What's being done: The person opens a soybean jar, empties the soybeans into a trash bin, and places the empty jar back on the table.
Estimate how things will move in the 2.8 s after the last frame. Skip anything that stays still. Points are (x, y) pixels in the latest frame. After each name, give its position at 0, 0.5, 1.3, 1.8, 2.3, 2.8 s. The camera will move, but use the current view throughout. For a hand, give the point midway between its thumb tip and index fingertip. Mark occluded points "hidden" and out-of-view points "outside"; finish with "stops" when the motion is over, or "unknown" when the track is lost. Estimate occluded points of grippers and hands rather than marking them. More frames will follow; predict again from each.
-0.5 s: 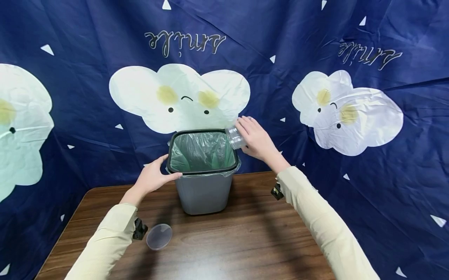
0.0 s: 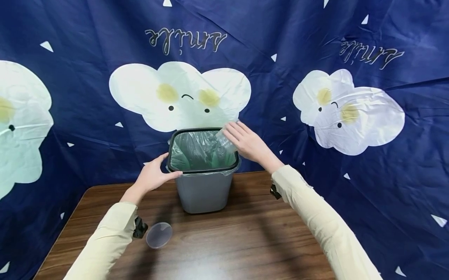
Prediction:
clear plastic jar: (228, 138) (238, 140) (252, 143) (264, 165) (262, 194) (255, 206)

